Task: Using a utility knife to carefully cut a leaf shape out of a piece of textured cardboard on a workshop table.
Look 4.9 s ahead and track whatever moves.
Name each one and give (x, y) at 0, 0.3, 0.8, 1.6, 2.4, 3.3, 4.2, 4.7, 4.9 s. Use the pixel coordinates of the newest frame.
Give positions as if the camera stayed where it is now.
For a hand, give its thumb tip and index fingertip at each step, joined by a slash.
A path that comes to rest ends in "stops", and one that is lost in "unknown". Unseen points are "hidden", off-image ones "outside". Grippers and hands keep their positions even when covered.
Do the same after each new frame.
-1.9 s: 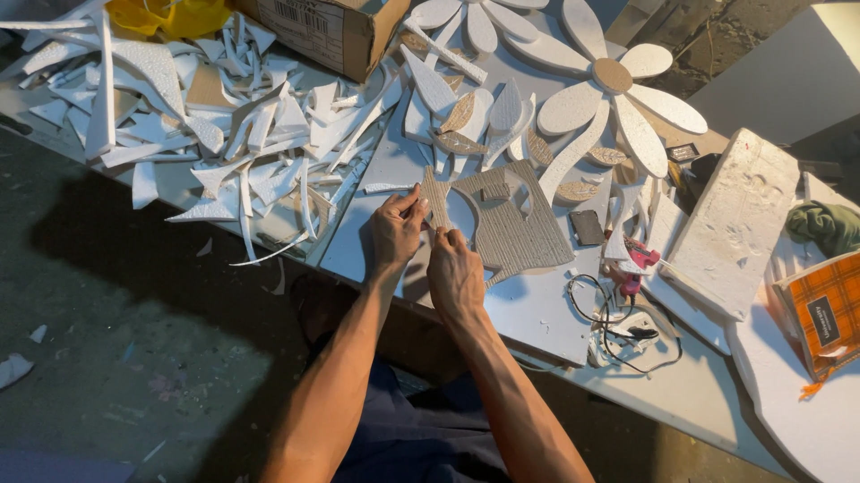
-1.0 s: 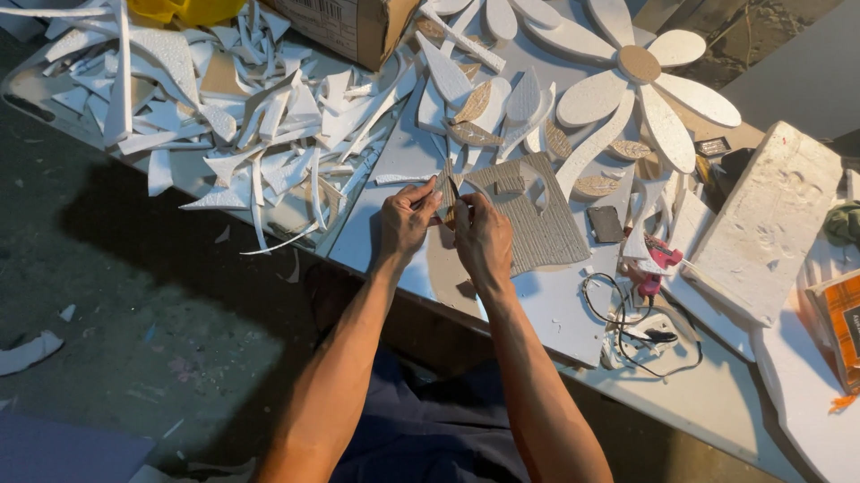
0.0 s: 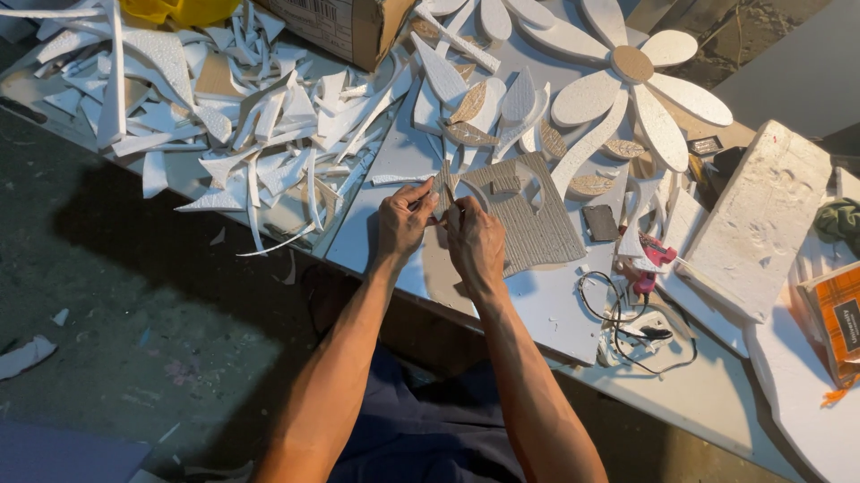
small cardboard leaf: (442, 190) (443, 191) (445, 194) (447, 190) (464, 206) (456, 183) (449, 180) stops
yellow utility knife: (456, 211) (457, 220) (457, 232) (469, 212) (510, 199) (452, 245) (447, 241) stops
left hand: (434, 194)/(430, 178) (435, 195)/(428, 180) (435, 195)/(428, 179) (441, 197)/(434, 181) (441, 202)/(445, 190) (436, 197)/(440, 181) (439, 197)/(438, 182) (429, 196)/(428, 178) (432, 194)/(429, 177)
right hand: (457, 209)/(452, 213) (457, 217)/(453, 222) (457, 232)/(453, 237) (449, 201)/(455, 214) (486, 198)/(497, 185) (450, 221)/(443, 228) (444, 216)/(439, 220) (442, 221)/(438, 230) (447, 220)/(444, 231)

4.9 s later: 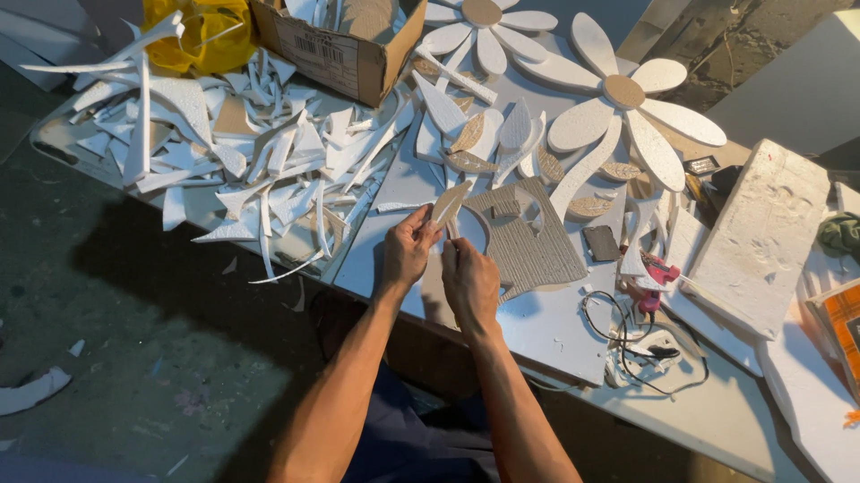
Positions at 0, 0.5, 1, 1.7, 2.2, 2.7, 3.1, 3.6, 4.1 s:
small cardboard leaf: (450, 203) (449, 202) (451, 205) (456, 250) (452, 234) (459, 242) stops
yellow utility knife: (451, 260) (442, 270) (442, 272) (504, 244) (488, 262) (488, 256) (517, 252) (520, 250) (515, 267)
left hand: (434, 220)/(431, 204) (438, 219)/(432, 204) (437, 219)/(434, 204) (444, 235)/(451, 224) (447, 226)/(454, 218) (452, 229)/(461, 226) (454, 235)/(463, 232) stops
right hand: (449, 245)/(447, 255) (437, 239)/(442, 250) (438, 245)/(443, 258) (472, 234)/(481, 235) (485, 249)/(470, 257) (479, 255)/(479, 258) (489, 247)/(484, 247) (493, 246)/(490, 254) (494, 266)/(480, 255)

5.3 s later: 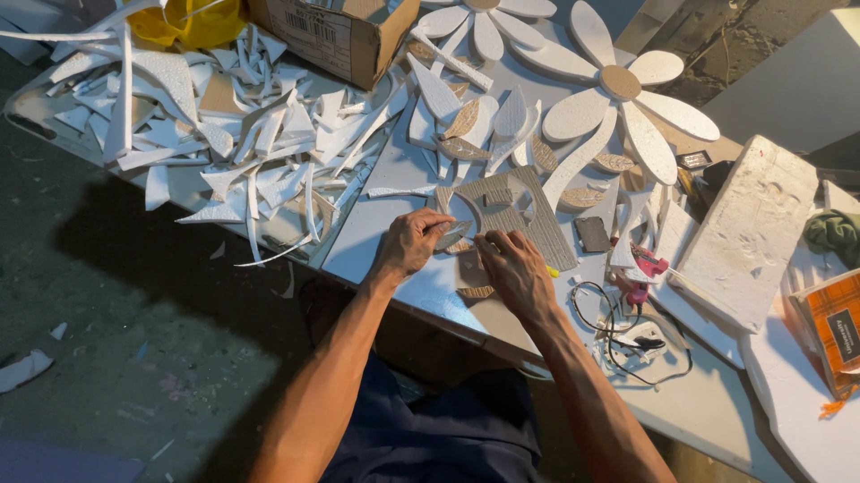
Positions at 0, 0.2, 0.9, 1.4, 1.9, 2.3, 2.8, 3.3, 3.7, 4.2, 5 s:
small cardboard leaf: (454, 233) (455, 232) (447, 221) (447, 215) (430, 227) (441, 204) (443, 215) stops
yellow utility knife: (512, 254) (510, 254) (478, 246) (560, 242) (459, 278) (498, 253) (461, 265) (457, 262) (452, 268) (454, 264) (452, 260)
left hand: (448, 222)/(455, 221) (446, 221)/(455, 221) (434, 232)/(450, 209) (438, 222)/(445, 208) (441, 216)/(434, 204) stops
right hand: (487, 255)/(480, 247) (484, 252)/(478, 248) (456, 230)/(456, 227) (544, 203)/(554, 200) (441, 244)/(441, 253) (498, 236)/(487, 247) (456, 239)/(449, 238) (451, 240)/(447, 240) (449, 242)/(441, 243) (447, 247)/(447, 251) (441, 243)/(446, 250)

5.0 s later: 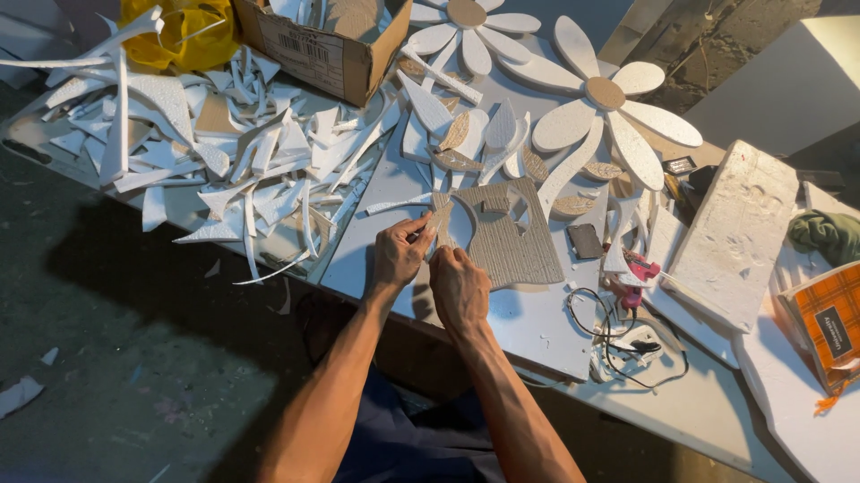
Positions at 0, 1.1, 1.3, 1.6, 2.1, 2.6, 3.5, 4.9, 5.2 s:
yellow utility knife: (447, 271) (487, 225) (476, 247) (453, 279) (464, 255) (464, 254) (478, 263) (477, 272) (488, 261)
right hand: (437, 254)/(441, 261) (476, 219)/(481, 211) (443, 241)/(456, 231) (437, 235)/(439, 243) (455, 248)/(453, 246) (458, 250)/(455, 254) (468, 253)/(460, 247) (453, 263)/(451, 254) (480, 248)/(478, 241)

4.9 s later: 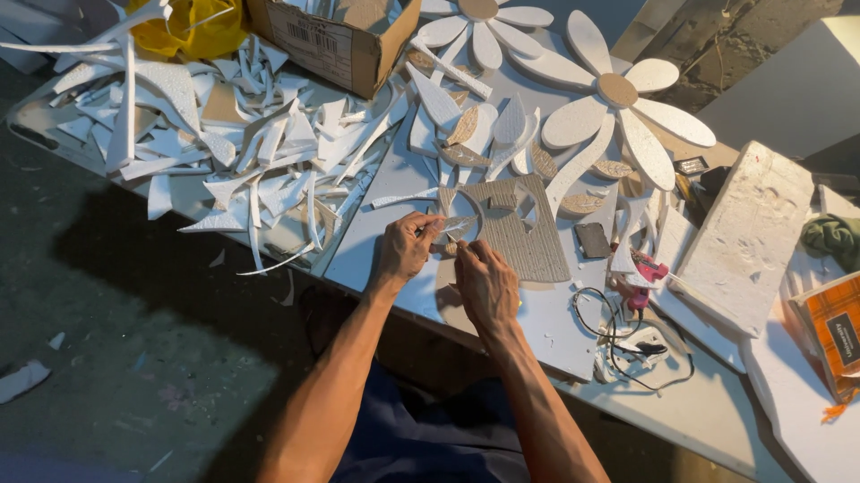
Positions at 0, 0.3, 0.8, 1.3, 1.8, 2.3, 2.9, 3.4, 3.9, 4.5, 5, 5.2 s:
small cardboard leaf: (454, 227) (453, 221) (437, 201) (437, 202) (437, 202) (436, 201) (434, 201) (433, 201) (456, 230) (447, 221) stops
yellow utility knife: (484, 268) (495, 257) (457, 248) (450, 244) (449, 245) (446, 243) (446, 248) (445, 246) (492, 240) (474, 250) (449, 248) (450, 247)
left hand: (440, 217)/(444, 214) (437, 216)/(443, 212) (424, 214)/(428, 200) (430, 213)/(433, 201) (431, 215)/(432, 205) (429, 213)/(430, 204) (427, 210)/(426, 201) (424, 212)/(424, 202) (440, 225)/(434, 210) (438, 214)/(438, 212) stops
right hand: (460, 259)/(457, 249) (488, 244)/(486, 237) (447, 243)/(442, 238) (446, 237)/(440, 238) (444, 237)/(440, 243) (443, 237)/(437, 238) (441, 243)/(437, 235) (436, 241)/(435, 236) (461, 228)/(472, 221) (465, 251)/(471, 228) (445, 244)/(448, 247) (444, 244)/(447, 247)

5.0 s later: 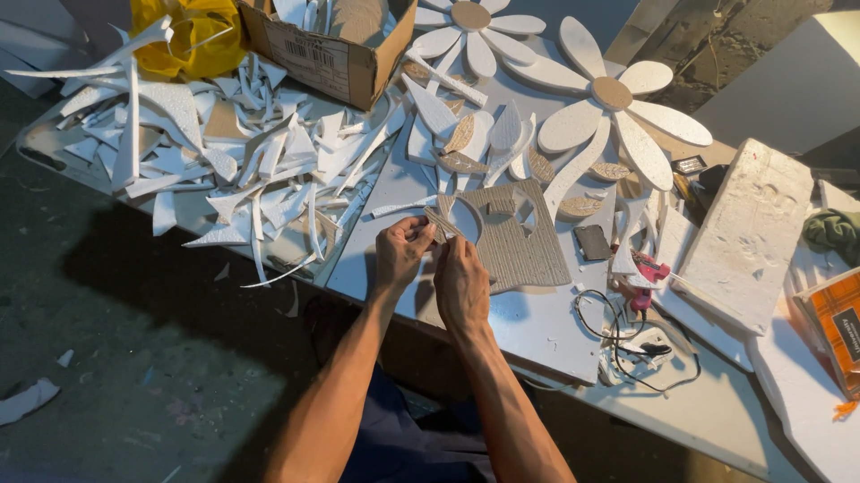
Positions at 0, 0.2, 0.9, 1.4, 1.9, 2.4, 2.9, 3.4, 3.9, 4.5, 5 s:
small cardboard leaf: (442, 225) (443, 224) (442, 223) (443, 225) (445, 227) (445, 226) (443, 225) (442, 224) (442, 224) (443, 225) (445, 248)
yellow utility knife: (450, 255) (451, 255) (449, 254) (450, 255) (452, 257) (459, 252) (458, 252) (456, 251) (457, 252) (467, 250) (497, 267)

